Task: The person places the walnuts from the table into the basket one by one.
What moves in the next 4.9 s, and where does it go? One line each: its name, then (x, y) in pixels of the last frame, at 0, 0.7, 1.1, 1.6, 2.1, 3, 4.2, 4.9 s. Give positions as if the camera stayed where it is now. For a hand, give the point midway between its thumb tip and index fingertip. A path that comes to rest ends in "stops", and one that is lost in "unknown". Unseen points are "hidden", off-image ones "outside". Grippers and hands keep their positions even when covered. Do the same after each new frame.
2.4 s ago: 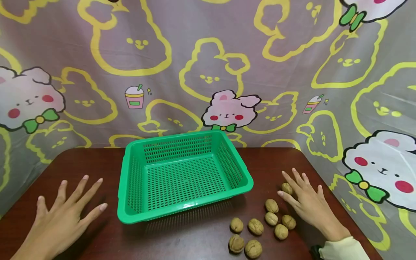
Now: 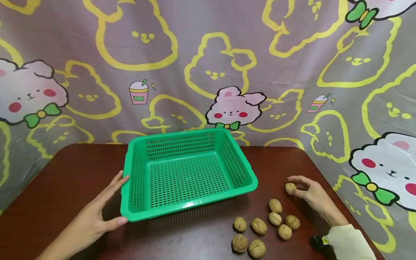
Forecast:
light brown walnut: (291, 188) (289, 187) (283, 179) (267, 165) (231, 160) (179, 157) (159, 196) (158, 198)
right hand: (287, 184) (287, 185) (281, 177) (264, 164) (229, 160) (177, 158) (154, 198) (161, 187)

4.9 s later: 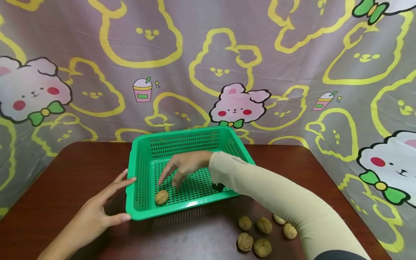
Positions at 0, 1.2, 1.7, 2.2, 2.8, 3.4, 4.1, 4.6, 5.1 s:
darker brown walnut: (299, 221) (299, 221) (299, 221) (299, 221) (299, 221) (299, 222) (295, 209) (286, 188) (260, 165)
right hand: (165, 185) (268, 186) (299, 205) (305, 213) (296, 219) (296, 222) (293, 207) (283, 186) (259, 163)

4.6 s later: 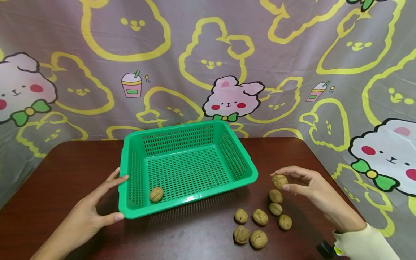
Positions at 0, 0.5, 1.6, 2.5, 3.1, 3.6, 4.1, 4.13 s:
darker brown walnut: (280, 181) (254, 159) (188, 139) (156, 162) (153, 175) (152, 178) stops
right hand: (278, 179) (254, 157) (186, 137) (153, 162) (149, 176) stops

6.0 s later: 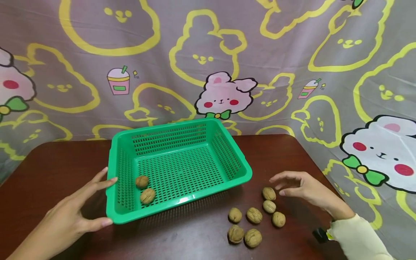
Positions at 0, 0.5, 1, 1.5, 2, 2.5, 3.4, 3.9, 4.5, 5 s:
light brown walnut: (269, 194) (269, 193) (268, 194) (268, 193) (268, 193) (270, 179) (229, 148) (190, 137) (152, 141) (143, 157)
right hand: (275, 187) (270, 192) (267, 194) (267, 192) (266, 193) (269, 178) (228, 147) (189, 137) (151, 141) (141, 157)

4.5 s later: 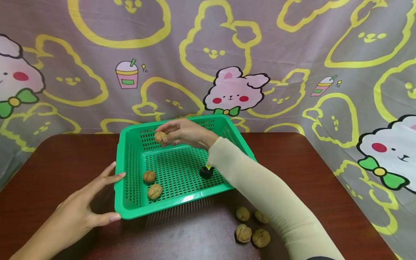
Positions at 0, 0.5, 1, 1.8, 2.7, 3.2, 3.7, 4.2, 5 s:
light brown walnut: (161, 137) (151, 154) (149, 158) stops
right hand: (158, 137) (148, 153) (146, 157) (148, 155) (206, 142) (269, 166) (288, 192) (298, 210) (287, 220)

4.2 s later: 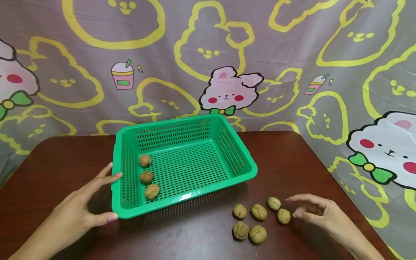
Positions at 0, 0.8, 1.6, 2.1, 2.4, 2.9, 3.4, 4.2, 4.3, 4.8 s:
pale round walnut: (283, 216) (283, 217) (287, 215) (277, 193) (260, 175) (235, 148) (206, 139) (172, 162) (170, 166) (171, 181)
right hand: (293, 205) (283, 216) (286, 215) (277, 192) (261, 174) (234, 148) (206, 138) (171, 163) (169, 168) (169, 181)

